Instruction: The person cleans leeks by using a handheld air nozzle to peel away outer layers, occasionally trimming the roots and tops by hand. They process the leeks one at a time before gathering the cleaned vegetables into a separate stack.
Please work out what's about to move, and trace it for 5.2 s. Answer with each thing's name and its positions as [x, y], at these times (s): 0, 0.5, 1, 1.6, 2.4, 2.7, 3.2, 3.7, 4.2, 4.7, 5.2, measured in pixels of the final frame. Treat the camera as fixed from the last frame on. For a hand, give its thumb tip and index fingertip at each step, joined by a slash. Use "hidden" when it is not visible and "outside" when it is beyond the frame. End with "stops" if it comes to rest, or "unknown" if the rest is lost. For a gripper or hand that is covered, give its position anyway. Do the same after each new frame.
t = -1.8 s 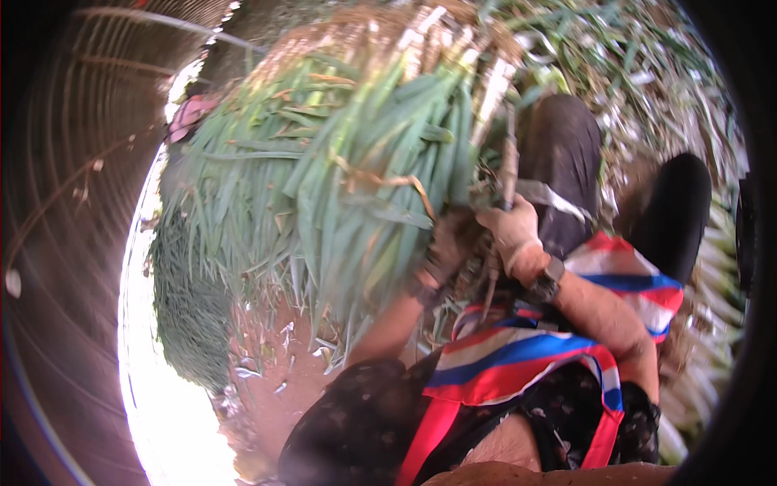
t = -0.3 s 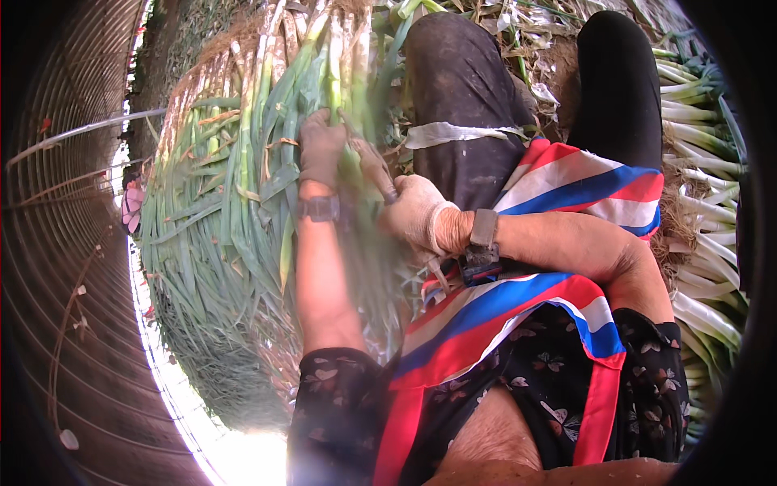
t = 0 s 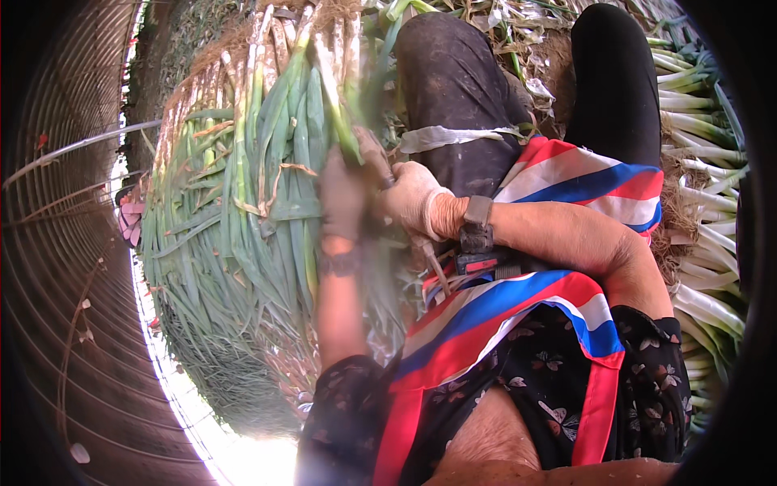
handheld air nozzle: [378, 164] [375, 172] [365, 151] [369, 141] [369, 168] [372, 167] [372, 172] [382, 175] [397, 145] [386, 157] [369, 175]
leek: [345, 136] [348, 157] [341, 195] [353, 173] [350, 210] [352, 224] [352, 224] [355, 239] [376, 108] stops
left hand: [374, 152]/[370, 139] [375, 191]/[359, 166] [345, 202]/[363, 191] [383, 212]/[368, 196] [360, 232]/[369, 219] [363, 254]/[372, 248] [346, 252]/[362, 255] [359, 275]/[377, 245] [389, 150]/[391, 142] [368, 144]/[327, 139] [340, 135]/[325, 123]
right hand: [376, 202]/[383, 193] [378, 205]/[382, 194] [365, 193]/[372, 186] [366, 183]/[373, 182] [369, 213]/[378, 201] [371, 204]/[380, 194] [374, 218]/[383, 206] [393, 232]/[393, 216] [390, 189]/[400, 178] [379, 198]/[389, 197] [380, 229]/[380, 218]

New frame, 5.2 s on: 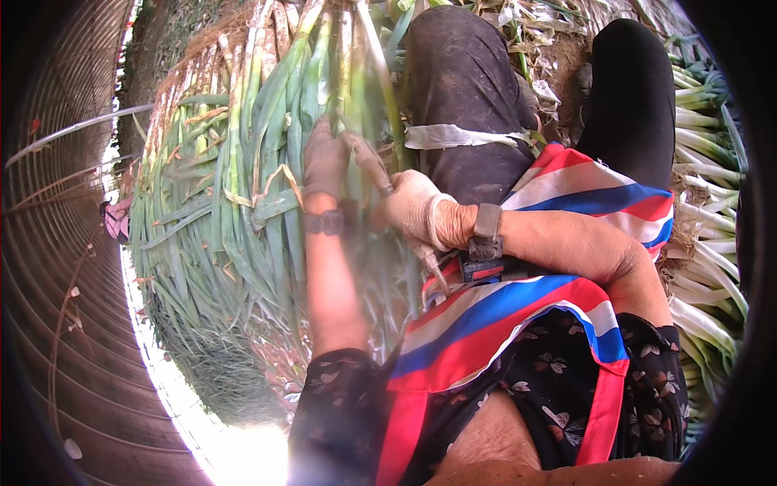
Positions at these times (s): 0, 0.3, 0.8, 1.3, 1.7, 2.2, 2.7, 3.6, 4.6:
handheld air nozzle: [374, 168] [385, 167] [384, 159] [380, 133] [364, 110] [369, 126] [389, 160] [396, 158] [377, 71]
leek: [341, 103] [351, 103] [352, 113] [352, 127] [347, 129] [330, 120] [319, 105] [325, 104] [332, 102]
leek: hidden hidden hidden hidden [351, 70] [351, 70] [351, 70] [360, 91] [354, 73]
left hand: [343, 124]/[329, 110] [358, 124]/[335, 124] [363, 132]/[349, 131] [369, 157]/[357, 149] [368, 165]/[355, 159] [349, 161]/[346, 151] [337, 141]/[334, 124] [372, 127]/[353, 122] [359, 132]/[363, 126]
right hand: [382, 225]/[382, 213] [380, 215]/[390, 202] [374, 200]/[384, 192] [367, 173]/[376, 166] [356, 153]/[369, 152] [366, 177]/[374, 172] [381, 210]/[397, 207] [390, 209]/[404, 206] [360, 106]/[372, 106]

